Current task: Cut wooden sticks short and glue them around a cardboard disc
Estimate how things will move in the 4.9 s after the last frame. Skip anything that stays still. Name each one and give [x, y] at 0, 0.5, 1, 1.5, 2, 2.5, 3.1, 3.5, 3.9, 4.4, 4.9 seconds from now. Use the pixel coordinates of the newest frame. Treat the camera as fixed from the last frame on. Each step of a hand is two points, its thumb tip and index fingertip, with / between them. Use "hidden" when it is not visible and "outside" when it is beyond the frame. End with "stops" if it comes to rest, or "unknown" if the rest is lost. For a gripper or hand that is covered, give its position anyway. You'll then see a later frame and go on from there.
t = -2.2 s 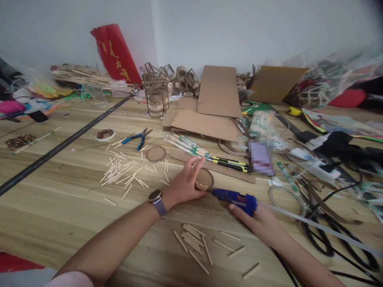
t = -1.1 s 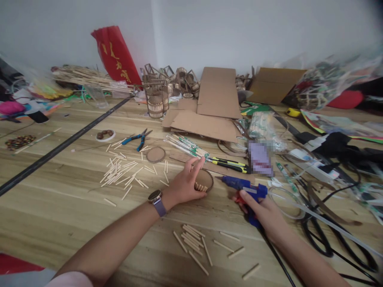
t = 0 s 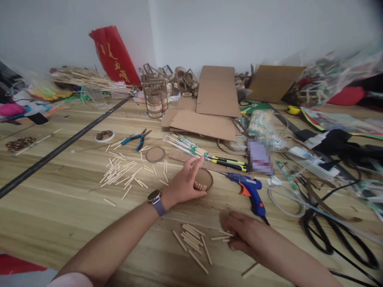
short wooden stick: hidden hidden [215, 191] [210, 188] [209, 187] [209, 187] [209, 188] [206, 188] hidden hidden hidden
short wooden stick: [220, 238] [214, 222] [210, 217] stops
right hand: [239, 241]/[229, 239] [233, 231]/[221, 234] [216, 192]/[215, 195] [212, 190]/[209, 192] [210, 188]/[209, 193] [211, 187]/[209, 193] [209, 188]/[208, 191] [229, 180]/[231, 185] [246, 196]/[258, 201] [252, 185]/[254, 198] [242, 195]/[240, 203]

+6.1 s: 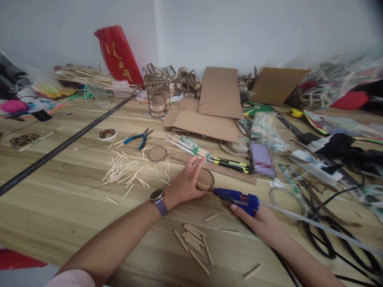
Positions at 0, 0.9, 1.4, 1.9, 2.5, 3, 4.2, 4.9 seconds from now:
blue hot glue gun: [241, 200] [240, 200] [243, 199] [257, 193] [251, 193] stops
short wooden stick: [211, 218] [211, 218] [211, 218] [211, 218] [215, 210] [218, 202] [224, 178] [216, 183]
right hand: [231, 205]/[229, 208] [231, 204]/[228, 207] [232, 202]/[232, 208] [251, 192]/[266, 212] [215, 218]/[212, 224] [221, 202]/[216, 207] [225, 182]/[219, 175] [217, 185]/[213, 186]

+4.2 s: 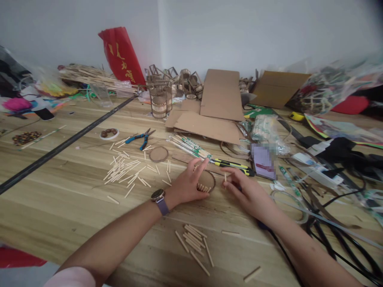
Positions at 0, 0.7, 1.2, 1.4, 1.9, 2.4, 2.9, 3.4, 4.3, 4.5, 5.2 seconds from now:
short wooden stick: [226, 179] [217, 184] [212, 190] stops
right hand: [226, 183]/[220, 176] [218, 186]/[214, 187] [214, 191]/[212, 195] [213, 191]/[210, 195] [213, 191]/[210, 194] [214, 190]/[210, 194] [214, 190]/[211, 194] [212, 190]/[211, 194] [212, 190]/[210, 194] [212, 190]/[211, 194] [213, 190]/[211, 191]

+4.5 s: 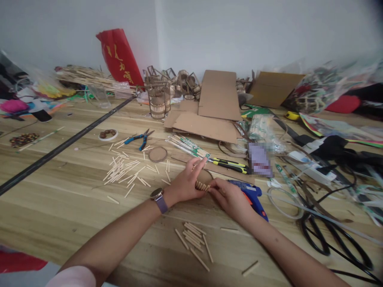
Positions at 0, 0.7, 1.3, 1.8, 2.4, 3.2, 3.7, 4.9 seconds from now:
blue hot glue gun: [250, 193] [250, 193] [249, 193] [247, 186] [247, 189] [241, 198] stops
right hand: [211, 189]/[210, 193] [212, 188]/[209, 189] [248, 199]/[266, 212] [248, 196]/[251, 196] [245, 188]/[240, 194] [231, 201]/[237, 215] [229, 202]/[236, 214] [229, 201]/[233, 211]

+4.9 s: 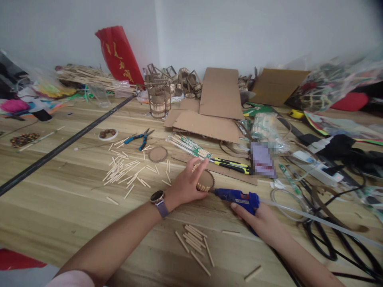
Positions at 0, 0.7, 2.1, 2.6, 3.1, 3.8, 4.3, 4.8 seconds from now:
blue hot glue gun: [242, 199] [249, 191] stops
short wooden stick: [211, 257] [211, 257] [216, 196] [212, 190] [211, 189] stops
right hand: [231, 203]/[235, 213] [248, 193]/[257, 208] [218, 190]/[217, 195] [214, 190]/[212, 192] [213, 189]/[210, 191] [214, 189]/[210, 192] [214, 189]/[209, 191] [216, 189]/[211, 185]

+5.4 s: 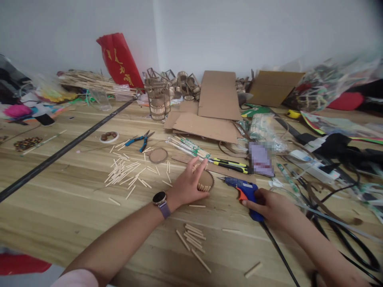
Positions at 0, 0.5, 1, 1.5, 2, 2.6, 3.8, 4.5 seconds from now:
blue hot glue gun: [247, 191] [252, 187] [252, 190] [243, 199] [241, 200] [240, 200] [252, 190] [250, 186]
right hand: [243, 198]/[253, 204] [252, 200]/[250, 196] [241, 200]/[238, 200] [234, 203]/[234, 208] [232, 205]/[229, 206] [231, 204]/[228, 205] [240, 190]/[239, 200] [233, 199]/[234, 203]

